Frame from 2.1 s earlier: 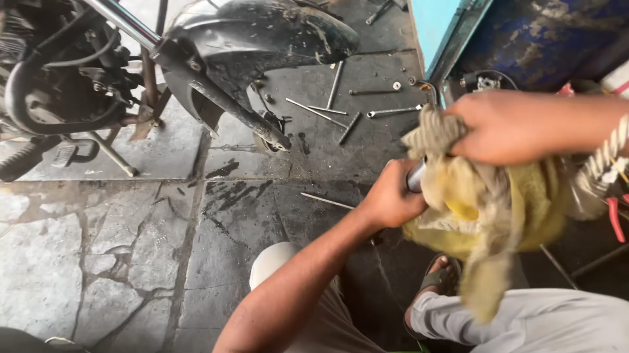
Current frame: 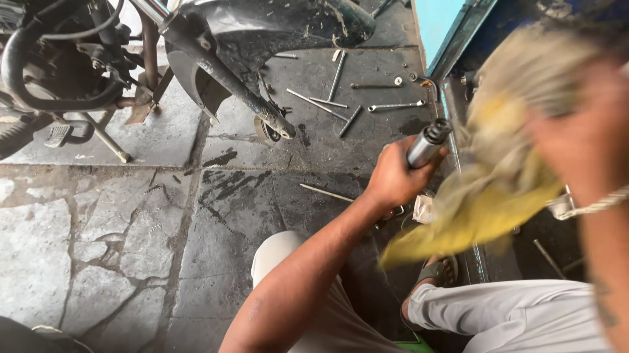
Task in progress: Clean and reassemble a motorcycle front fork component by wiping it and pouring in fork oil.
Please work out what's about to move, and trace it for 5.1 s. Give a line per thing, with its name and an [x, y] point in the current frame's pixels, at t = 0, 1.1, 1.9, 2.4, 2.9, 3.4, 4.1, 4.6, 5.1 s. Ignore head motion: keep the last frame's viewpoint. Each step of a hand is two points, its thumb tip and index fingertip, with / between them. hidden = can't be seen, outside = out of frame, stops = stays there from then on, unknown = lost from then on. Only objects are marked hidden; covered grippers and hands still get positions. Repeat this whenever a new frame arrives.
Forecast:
chrome and black fork leg: [409, 169] [393, 193] [401, 210] [402, 194] [401, 187] [407, 198] [425, 197] [447, 206] [426, 184]
dirty yellow and beige rag: [496, 157] [390, 282] [390, 282] [460, 216] [516, 187] [498, 206] [522, 192] [481, 188] [469, 200]
left hand: [444, 156]/[432, 157] [426, 191]/[412, 202] [437, 208]/[427, 210] [434, 180]/[421, 198] [425, 178]/[415, 185] [431, 207]/[424, 200] [458, 209]/[441, 199] [475, 225]/[461, 217] [455, 185]/[453, 178]
right hand: [504, 126]/[538, 94] [370, 232]/[378, 213] [373, 245]/[383, 218] [464, 186]/[468, 172] [481, 160]/[463, 90] [502, 155]/[444, 109] [513, 142]/[469, 97] [481, 145]/[466, 136] unknown

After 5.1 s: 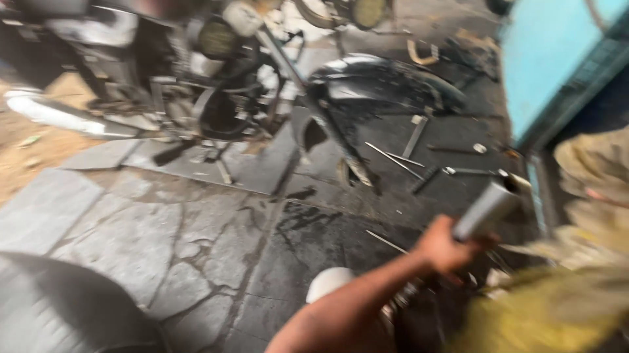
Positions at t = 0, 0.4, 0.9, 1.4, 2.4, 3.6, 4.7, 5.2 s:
chrome and black fork leg: [459, 235] [448, 244] [418, 218] [418, 217] [447, 279] [440, 256] [430, 262] [437, 277]
dirty yellow and beige rag: [500, 257] [478, 263] [444, 250] [551, 174] [566, 280] [565, 348] [540, 316] [538, 346]
left hand: [489, 242]/[489, 236] [492, 261]/[471, 219] [446, 210]/[436, 211] [452, 217]/[438, 207] [465, 313]/[456, 290] [453, 275]/[454, 256] [442, 272]/[445, 259] [444, 281]/[448, 267]

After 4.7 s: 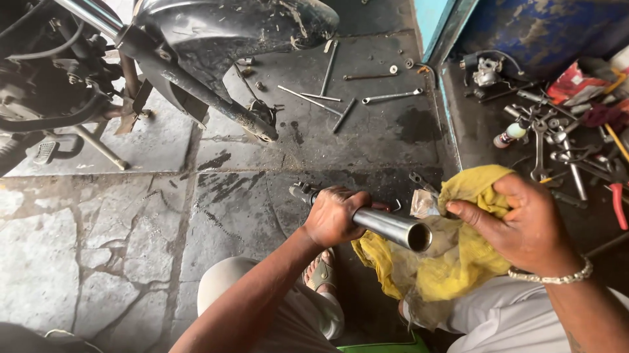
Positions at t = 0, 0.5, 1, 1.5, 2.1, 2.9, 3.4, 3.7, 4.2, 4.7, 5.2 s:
chrome and black fork leg: [358, 214] [370, 225] [368, 201] [339, 188] [345, 188] [339, 184] [286, 166] [301, 157] [301, 186] [341, 115] [360, 182]
dirty yellow and beige rag: [452, 250] [453, 284] [456, 288] [413, 243] [396, 241] [429, 242] [364, 280] [370, 272] stops
yellow fork oil bottle: [511, 134] [511, 134] [511, 134] [511, 134] [511, 134] [511, 134] [511, 134] [511, 134] [511, 134] [504, 124] [411, 150]
left hand: [371, 220]/[371, 207] [377, 226]/[378, 211] [376, 211]/[374, 193] [351, 191]/[349, 180] [363, 195]/[361, 186] [353, 186]/[352, 173] [314, 150]/[305, 167] [338, 146]/[334, 156] [277, 195]/[275, 194] [323, 135]/[316, 121] [394, 184]/[375, 109]
right hand: [459, 211]/[473, 206] [472, 281]/[465, 260] [461, 233]/[457, 222] [423, 184]/[419, 180] [403, 201]/[419, 189] [463, 169]/[438, 168] [367, 259]/[367, 255] [433, 216]/[439, 217] [448, 180]/[453, 187] [503, 115]/[518, 115] [400, 131]/[410, 121]

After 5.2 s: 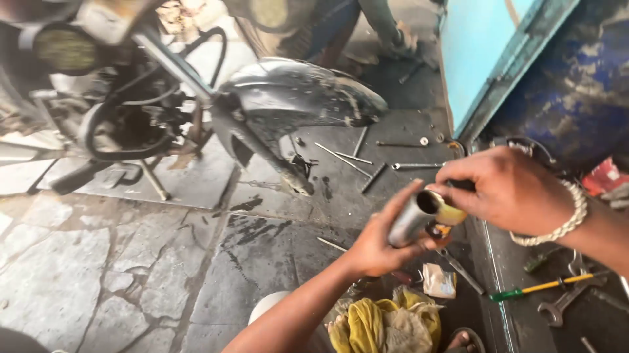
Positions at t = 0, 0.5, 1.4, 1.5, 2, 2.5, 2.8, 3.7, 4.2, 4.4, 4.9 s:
chrome and black fork leg: [398, 237] [385, 255] [375, 254] [375, 255] [376, 254] [373, 253] [370, 252] [392, 229] [386, 217] [386, 215] [383, 227]
yellow fork oil bottle: [444, 216] [421, 236] [411, 236] [410, 237] [410, 240] [409, 232] [405, 231] [419, 230] [416, 203] [416, 200] [418, 211]
black bottle cap: [458, 186] [446, 195] [417, 217] [418, 216] [420, 216] [418, 195] hidden hidden hidden hidden hidden
left hand: [428, 243]/[413, 177] [418, 263]/[408, 230] [410, 266]/[403, 243] [410, 266]/[404, 243] [412, 266]/[403, 243] [408, 265]/[401, 243] [405, 264]/[399, 240] [420, 250]/[413, 216] [418, 239]/[412, 216] [416, 239]/[412, 215] [416, 248]/[411, 220]
right hand: [434, 198]/[442, 189] [406, 210]/[459, 208] [427, 234]/[393, 210] [417, 243]/[390, 208] [412, 247]/[403, 208] [418, 221]/[399, 200] [437, 205]/[427, 204] unknown

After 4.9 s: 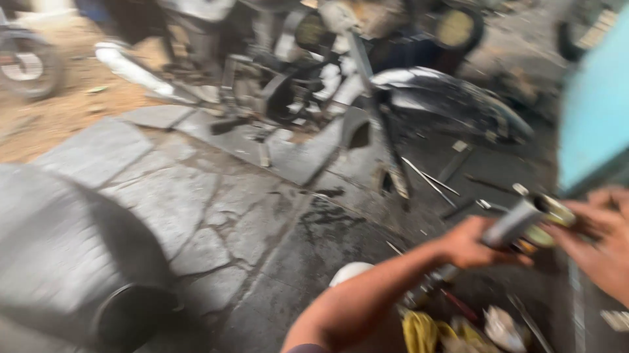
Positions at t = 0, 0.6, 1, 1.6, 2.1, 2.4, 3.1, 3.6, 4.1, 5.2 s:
chrome and black fork leg: [488, 240] [485, 243] [492, 246] [498, 245] [499, 247] [498, 247] [501, 248] [506, 253] [504, 249] [476, 239]
yellow fork oil bottle: [536, 236] [569, 224] [603, 214] [616, 210] outside outside outside outside outside [515, 162]
left hand: [523, 267]/[518, 245] [523, 270]/[520, 240] [530, 249]/[508, 251] [535, 249]/[513, 250] [537, 251]/[517, 249] [537, 251]/[515, 249] [540, 253]/[519, 251] [544, 257]/[528, 247] [542, 257]/[528, 245] [515, 243]/[510, 232]
right hand: [550, 228]/[564, 206] [540, 240]/[562, 213] [574, 226]/[597, 183] [597, 222]/[611, 184] [624, 214]/[621, 178] [625, 214]/[627, 179] outside/[628, 179] [611, 212]/[582, 179] outside [536, 276]/[542, 251]

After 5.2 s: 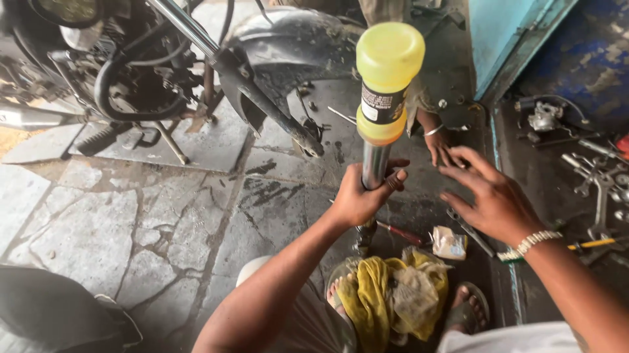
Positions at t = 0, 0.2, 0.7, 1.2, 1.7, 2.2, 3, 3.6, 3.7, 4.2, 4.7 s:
chrome and black fork leg: [372, 182] [368, 182] [373, 183] [379, 183] [387, 189] [385, 188] [393, 189] [393, 192] [394, 193] stops
yellow fork oil bottle: [385, 88] [378, 84] [388, 84] [408, 87] [431, 89] [424, 85] [438, 91] [448, 93] [449, 91] [475, 81] [512, 64]
left hand: [405, 176]/[405, 163] [400, 173]/[401, 162] [405, 177]/[406, 166] [413, 179]/[412, 170] [421, 183]/[420, 171] [422, 185]/[421, 172] [428, 188]/[426, 176] [427, 194]/[410, 196] [427, 195]/[410, 197] [426, 194]/[413, 193] [429, 198]/[422, 184]
right hand: [443, 196]/[444, 169] [449, 203]/[452, 175] [442, 217]/[441, 176] [482, 327]/[458, 267] [481, 283]/[453, 202] [461, 224]/[468, 156] [392, 140]/[411, 100] [412, 124]/[430, 90] [417, 123]/[432, 89] [445, 104]/[456, 82] [495, 68]/[491, 65]

